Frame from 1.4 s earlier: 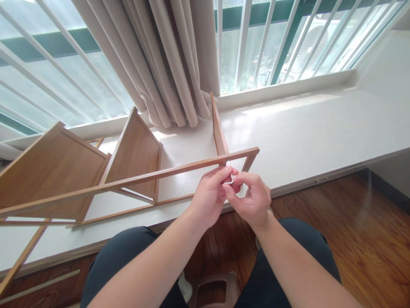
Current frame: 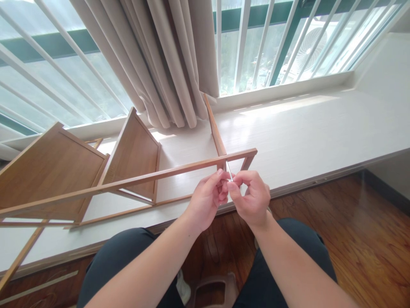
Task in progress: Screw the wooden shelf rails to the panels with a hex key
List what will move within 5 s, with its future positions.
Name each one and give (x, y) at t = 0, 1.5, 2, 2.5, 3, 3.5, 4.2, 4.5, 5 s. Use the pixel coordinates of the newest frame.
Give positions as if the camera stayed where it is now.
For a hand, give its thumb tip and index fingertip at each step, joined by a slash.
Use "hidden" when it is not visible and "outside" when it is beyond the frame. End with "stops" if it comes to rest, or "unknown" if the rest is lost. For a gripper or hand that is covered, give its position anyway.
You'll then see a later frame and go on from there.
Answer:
silver hex key: (230, 173) (230, 172) (231, 172) (231, 173) (230, 173) (230, 174) (229, 174) (228, 173) (227, 181)
left hand: (225, 170)/(232, 179) (246, 245)/(240, 252) (247, 252)/(241, 256) (222, 208)/(211, 222) (222, 200)/(212, 218) (222, 200)/(212, 218) (220, 201)/(212, 218) (226, 199)/(221, 212) (226, 173)/(230, 184)
right hand: (231, 181)/(234, 185) (235, 180)/(233, 188) (238, 180)/(232, 188) (238, 180)/(232, 188) (239, 179)/(231, 186) (238, 180)/(230, 186) (236, 181)/(230, 184) (234, 181)/(230, 186) (235, 187)/(232, 195)

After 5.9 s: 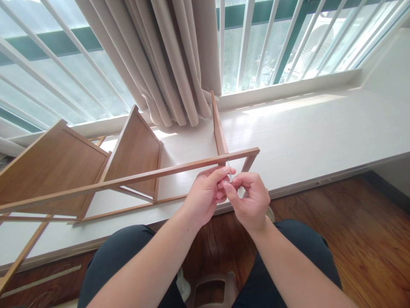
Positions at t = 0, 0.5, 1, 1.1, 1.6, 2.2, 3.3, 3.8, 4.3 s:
left hand: (233, 167)/(234, 175) (233, 167)/(234, 174) (230, 167)/(230, 180) (228, 170)/(226, 185) (228, 203)/(220, 219) stops
right hand: (226, 185)/(233, 186) (224, 182)/(232, 179) (228, 181)/(232, 178) (228, 180)/(232, 178) (230, 180)/(233, 179) (233, 180)/(233, 179) (236, 180)/(235, 184) (238, 179)/(234, 184) (240, 179)/(233, 185)

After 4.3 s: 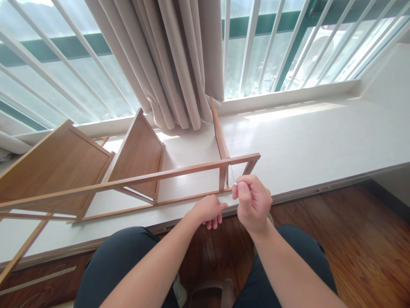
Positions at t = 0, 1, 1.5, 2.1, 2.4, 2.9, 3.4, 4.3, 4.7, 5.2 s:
left hand: (227, 205)/(220, 224) (229, 206)/(220, 224) (235, 188)/(231, 204) (235, 177)/(227, 192) (237, 179)/(231, 188) (238, 175)/(235, 184) (237, 173)/(236, 183) (236, 171)/(237, 179) stops
right hand: (241, 184)/(235, 190) (243, 182)/(235, 189) (244, 184)/(236, 190) (236, 189)/(235, 194) (230, 191)/(235, 191) (226, 188)/(235, 185) (225, 186)/(233, 182) (227, 184)/(233, 181) (229, 184)/(231, 184) (233, 183)/(226, 180)

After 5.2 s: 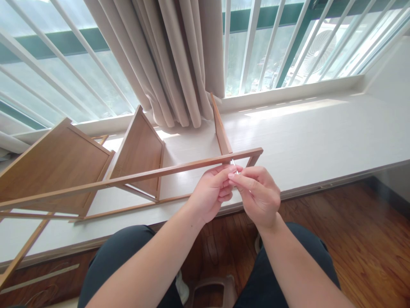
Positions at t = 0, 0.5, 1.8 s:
left hand: (241, 167)/(241, 175) (237, 166)/(240, 173) (232, 211)/(217, 227)
right hand: (236, 181)/(229, 177) (230, 182)/(237, 179) (235, 179)/(239, 180)

